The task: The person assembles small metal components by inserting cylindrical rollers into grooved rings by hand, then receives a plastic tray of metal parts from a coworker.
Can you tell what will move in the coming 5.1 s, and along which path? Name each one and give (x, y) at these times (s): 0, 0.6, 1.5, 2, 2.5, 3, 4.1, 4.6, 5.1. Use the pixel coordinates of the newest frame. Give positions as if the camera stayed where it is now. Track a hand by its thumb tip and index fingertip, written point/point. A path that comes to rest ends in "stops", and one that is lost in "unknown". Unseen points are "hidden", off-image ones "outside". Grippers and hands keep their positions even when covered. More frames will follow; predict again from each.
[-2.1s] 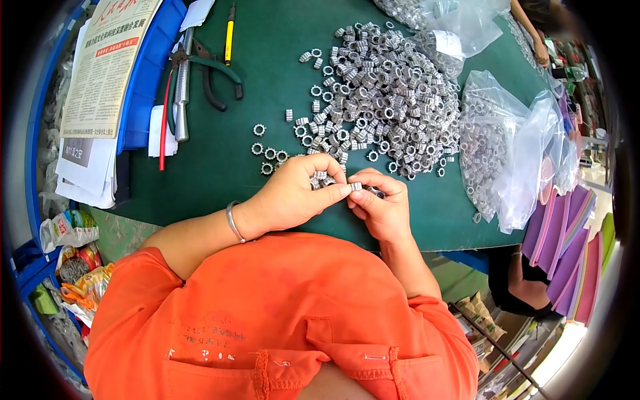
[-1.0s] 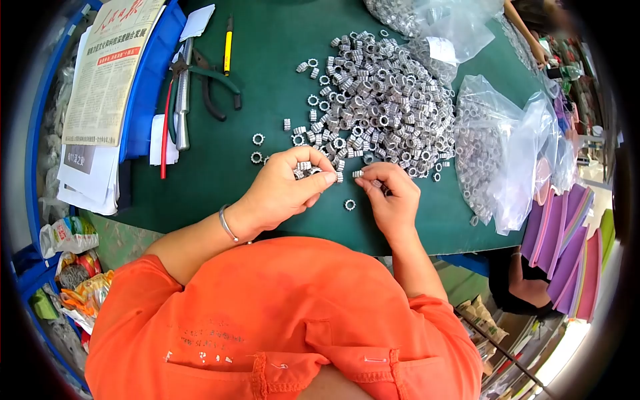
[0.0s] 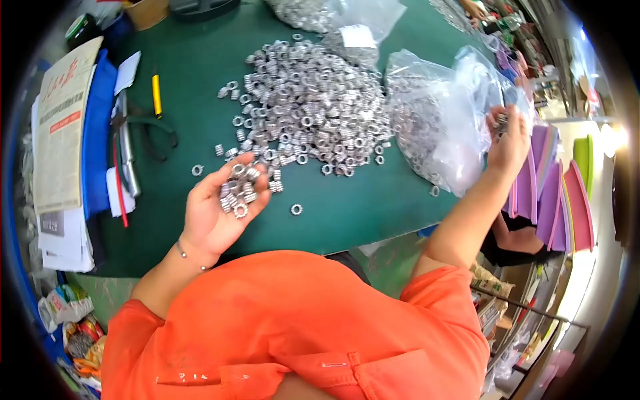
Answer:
handful of grooved metal rings: (239, 190) (234, 192) (227, 185) (228, 185) (229, 186) (230, 186) (232, 199) (227, 204) (220, 196)
small bunch of grooved metal rings: hidden hidden (287, 172) (282, 178) (278, 184) (279, 185) hidden hidden (280, 176)
left hand: (228, 168)/(249, 155) (217, 166)/(249, 152) (217, 159)/(243, 145) (216, 161)/(243, 147) (218, 163)/(241, 149) (218, 163)/(241, 148) (234, 174)/(246, 164) (235, 170)/(242, 173) (221, 172)/(231, 166)
right hand: (511, 110)/(505, 106) (261, 184)/(254, 171) (283, 181)/(281, 151) (261, 190)/(252, 182) (278, 173)/(270, 170) (278, 184)/(276, 170) (265, 192)/(269, 181) (256, 182)/(249, 164) (266, 182)/(261, 171)

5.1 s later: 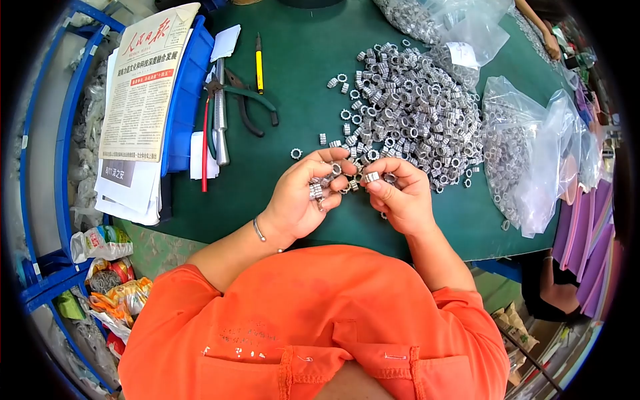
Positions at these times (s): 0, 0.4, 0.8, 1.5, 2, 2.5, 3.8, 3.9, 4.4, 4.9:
handful of grooved metal rings: (322, 185) (322, 186) (324, 187) (319, 183) (278, 163) (264, 166) (295, 173) (293, 171) (267, 174) (221, 179)
small bunch of grooved metal rings: (386, 180) (388, 189) (390, 190) (379, 177) hidden hidden (348, 151) (334, 156) (252, 162) (265, 145)
small shiny metal sleeve: hidden hidden hidden hidden hidden (210, 143) (210, 143) (210, 143) (217, 138) (228, 128)
left hand: (329, 162)/(339, 159) (340, 169)/(344, 164) (340, 169)/(346, 165) (337, 171)/(343, 161) (275, 132)/(286, 141) (261, 134)/(265, 142) (308, 174)/(304, 164) (310, 169)/(306, 160) (270, 146)/(275, 144) (219, 149)/(240, 134)
right hand: (372, 182)/(369, 170) (390, 173)/(374, 169) (392, 172)/(374, 170) (360, 179)/(358, 169) (372, 169)/(365, 170) (307, 163)/(304, 159) (320, 156)/(315, 152) (291, 161)/(290, 147) (213, 150)/(210, 129) (228, 134)/(220, 117)

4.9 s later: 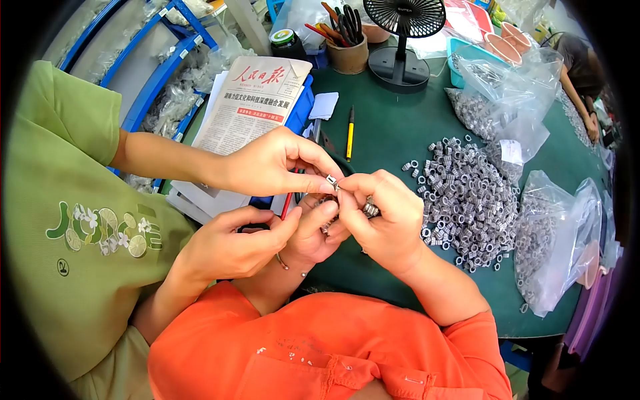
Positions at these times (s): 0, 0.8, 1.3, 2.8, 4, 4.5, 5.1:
handful of grooved metal rings: (326, 222) (337, 213) (341, 220) hidden (347, 226) hidden hidden
small bunch of grooved metal rings: (371, 209) (399, 222) (403, 223) (400, 214) (439, 200) (464, 187) (517, 65)
small shiny metal sleeve: (337, 187) (367, 211) (371, 216) (363, 202) (425, 164) (455, 154) hidden
left hand: (331, 201)/(348, 195) (364, 217)/(361, 208) (371, 223)/(367, 215) (343, 208)/(352, 203) (354, 196)/(361, 204) (328, 245)/(327, 255) (276, 221)/(299, 221)
right hand: (346, 193)/(348, 182) (376, 217)/(372, 208) (379, 219)/(374, 213) (371, 205)/(374, 198) (442, 167)/(435, 169) (471, 157)/(465, 160) (517, 49)/(514, 49)

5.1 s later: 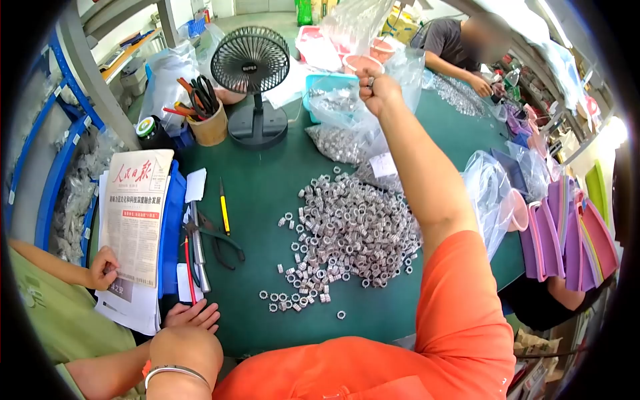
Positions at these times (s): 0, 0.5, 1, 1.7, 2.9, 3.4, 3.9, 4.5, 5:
handful of grooved metal rings: hidden hidden hidden (231, 324) hidden hidden (207, 339) (314, 316) (303, 308)
small bunch of grooved metal rings: (369, 82) hidden hidden hidden (354, 299) (348, 304) (350, 312) (354, 314) (349, 312)
right hand: (368, 67)/(364, 67) (341, 257)/(341, 254) (329, 302)/(331, 295) (331, 307)/(329, 299) (352, 291)/(347, 287) (337, 308)/(332, 299) (338, 316)/(336, 309) (342, 317)/(340, 310) (337, 313)/(333, 307)

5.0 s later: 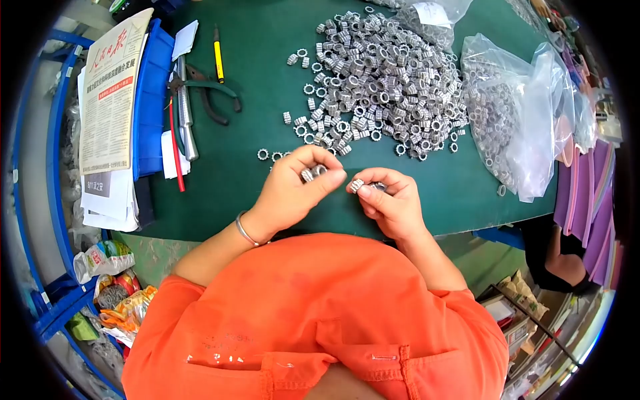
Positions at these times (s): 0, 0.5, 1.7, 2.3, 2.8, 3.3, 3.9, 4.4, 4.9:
small bunch of grooved metal rings: (377, 187) (383, 199) (378, 191) (388, 195) (388, 192) (388, 189) (385, 185) (373, 182) (376, 183)
single grooved metal ring: (363, 189) (363, 189) (363, 189) (363, 189) (369, 192) (364, 188) (362, 180) (345, 178) hidden
left hand: (339, 179)/(338, 171) (336, 178)/(334, 170) (341, 189)/(342, 180) (340, 187)/(341, 181) (334, 174)/(337, 165) (330, 179)/(323, 177) (338, 189)/(335, 180) (335, 183)/(336, 177) (312, 168)/(311, 161)
right hand: (361, 187)/(356, 178) (369, 182)/(360, 173) (354, 187)/(359, 177) (390, 177)/(382, 174) (368, 197)/(374, 187) (369, 185)/(367, 177) (362, 183)/(367, 175) (347, 187)/(350, 178) (363, 173)/(357, 164)

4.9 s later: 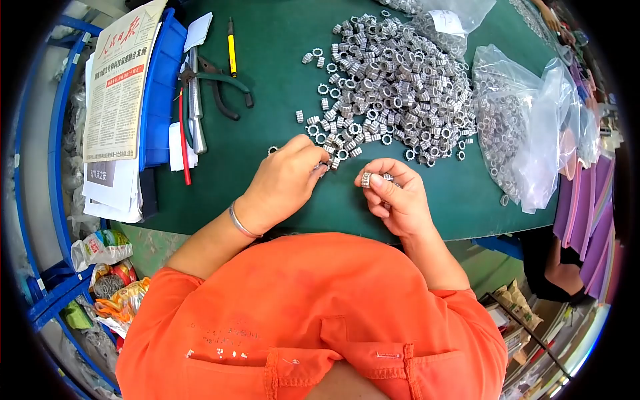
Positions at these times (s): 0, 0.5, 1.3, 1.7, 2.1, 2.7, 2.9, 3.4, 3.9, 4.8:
handful of grooved metal rings: (322, 166) (320, 174) (336, 181) (330, 177) (321, 168) hidden hidden hidden hidden hidden
small bunch of grooved metal rings: (386, 187) (389, 196) (381, 191) (385, 182) (384, 177) outside outside hidden hidden hidden
left hand: (324, 169)/(323, 162) (326, 177)/(325, 172) (355, 192)/(358, 180) (351, 181)/(344, 172) (347, 169)/(341, 159) (285, 111)/(298, 110) (290, 113)/(303, 102) (262, 108)/(285, 119) (273, 118)/(290, 122) (270, 137)/(278, 140)
right hand: (375, 176)/(368, 167) (384, 176)/(376, 171) (368, 174)/(368, 171) (360, 183)/(360, 174) (363, 177)/(361, 169) outside outside (283, 133)/(271, 117) (286, 133)/(274, 118) (329, 143)/(325, 135)

